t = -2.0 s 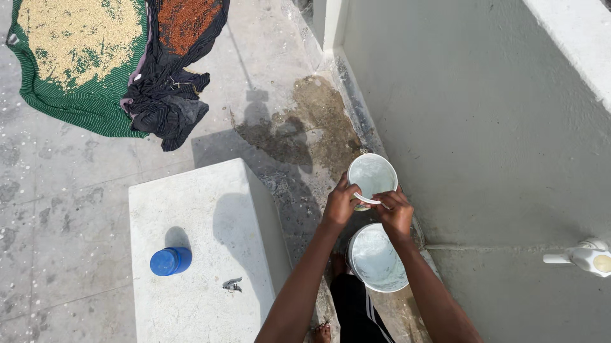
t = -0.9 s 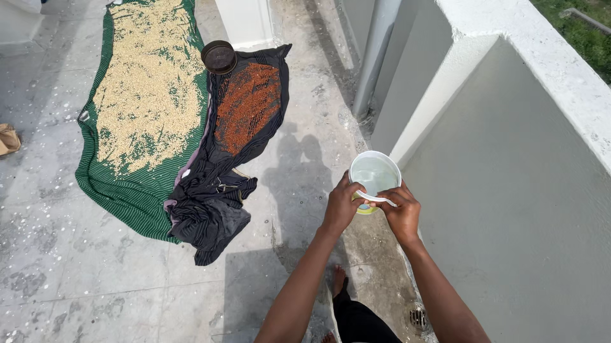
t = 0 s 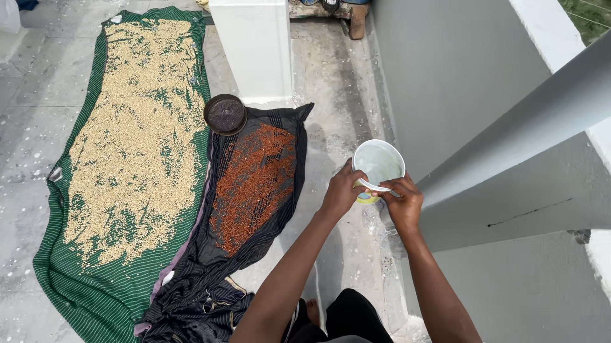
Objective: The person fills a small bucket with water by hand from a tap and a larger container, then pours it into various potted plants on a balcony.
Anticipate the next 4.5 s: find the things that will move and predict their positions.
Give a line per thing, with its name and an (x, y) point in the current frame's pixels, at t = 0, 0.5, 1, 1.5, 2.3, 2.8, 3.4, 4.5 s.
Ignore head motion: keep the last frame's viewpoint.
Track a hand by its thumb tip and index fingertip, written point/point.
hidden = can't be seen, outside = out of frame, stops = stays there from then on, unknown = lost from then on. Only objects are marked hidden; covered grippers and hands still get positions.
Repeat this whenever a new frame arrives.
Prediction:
small white and yellow bucket: (376, 170) (340, 62) (333, 0) outside outside outside outside outside
left hand: (367, 190)/(364, 180) (333, 81)/(331, 71) (327, 16)/(326, 7) outside outside outside outside outside
right hand: (375, 192)/(381, 184) (339, 78)/(343, 70) (332, 13)/(335, 6) outside outside outside stops

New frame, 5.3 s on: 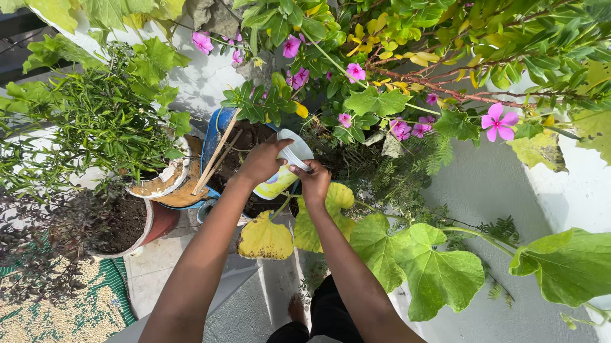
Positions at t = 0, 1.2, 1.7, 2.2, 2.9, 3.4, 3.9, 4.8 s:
small white and yellow bucket: (284, 164) (281, 157) (280, 153) (277, 146) (284, 141) (314, 149) (274, 194) outside
left hand: (285, 164)/(291, 140) (297, 151)/(303, 129) (300, 145)/(304, 124) (297, 142)/(303, 125) (309, 135)/(317, 123) (305, 168)/(306, 151) (278, 221)/(268, 213) outside
right hand: (291, 167)/(299, 165) (301, 156)/(307, 155) (302, 150)/(304, 149) (303, 148)/(304, 148) (314, 148)/(312, 149) (316, 166)/(322, 160) (289, 218)/(287, 209) outside

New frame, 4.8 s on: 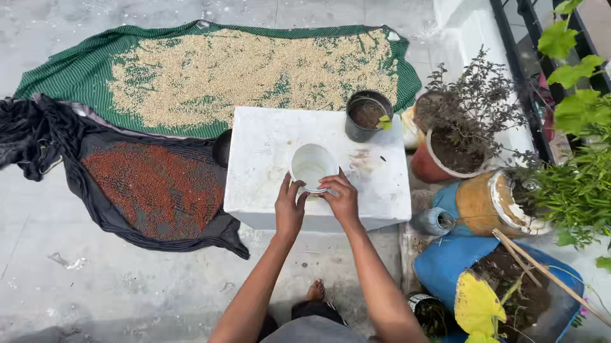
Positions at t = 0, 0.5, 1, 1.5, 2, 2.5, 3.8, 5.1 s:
small white and yellow bucket: (314, 169) (180, 190) (29, 231) outside outside outside outside outside
left hand: (306, 193)/(302, 183) (183, 217)/(174, 209) (38, 256)/(23, 252) outside outside outside outside outside
right hand: (319, 194)/(320, 187) (200, 212)/(197, 204) (58, 239)/(45, 237) outside outside outside outside outside

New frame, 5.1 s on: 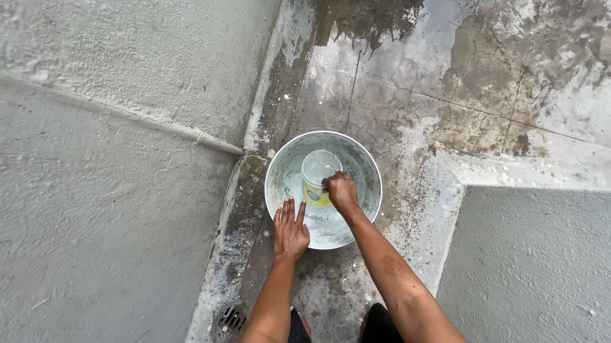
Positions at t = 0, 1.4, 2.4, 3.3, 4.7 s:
small white and yellow bucket: (322, 175) (221, 318) outside outside outside
left hand: (300, 225)/(303, 199) (243, 334)/outside outside outside outside
right hand: (327, 187)/(329, 188) (254, 330)/(244, 334) outside outside outside

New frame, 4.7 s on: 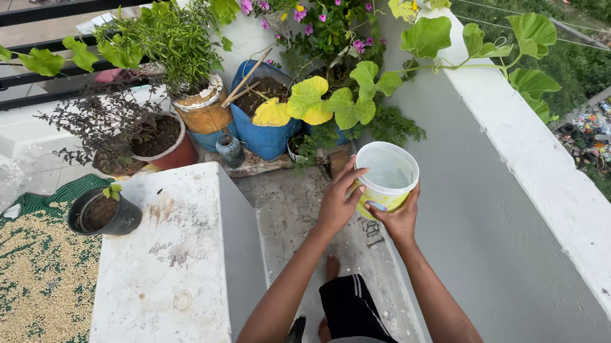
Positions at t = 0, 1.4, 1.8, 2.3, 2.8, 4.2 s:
small white and yellow bucket: (385, 179) (360, 105) (373, 98) (382, 112) (371, 103) (354, 78)
left hand: (364, 189)/(368, 169) (342, 113)/(346, 100) (350, 126)/(352, 111) (348, 128)/(351, 113) (347, 125)/(348, 110) (339, 108)/(338, 87)
right hand: (366, 205)/(412, 173) (347, 104)/(382, 94) (362, 101)/(395, 90) (372, 114)/(406, 106) (362, 106)/(394, 93) (348, 73)/(376, 59)

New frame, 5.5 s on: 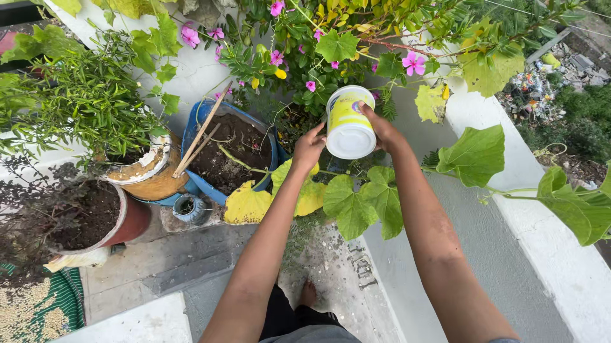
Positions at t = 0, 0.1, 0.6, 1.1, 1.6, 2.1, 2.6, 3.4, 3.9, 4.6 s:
small white and yellow bucket: (350, 122) (349, 119) (341, 161) (416, 272) outside outside outside outside outside outside
left hand: (324, 141)/(322, 125) (322, 137)/(320, 121) (309, 160)/(321, 169) (389, 246)/(397, 243) outside outside outside outside outside outside
right hand: (361, 106)/(353, 121) (362, 101)/(351, 119) (333, 182)/(371, 149) (381, 286)/(442, 286) outside outside outside outside outside outside

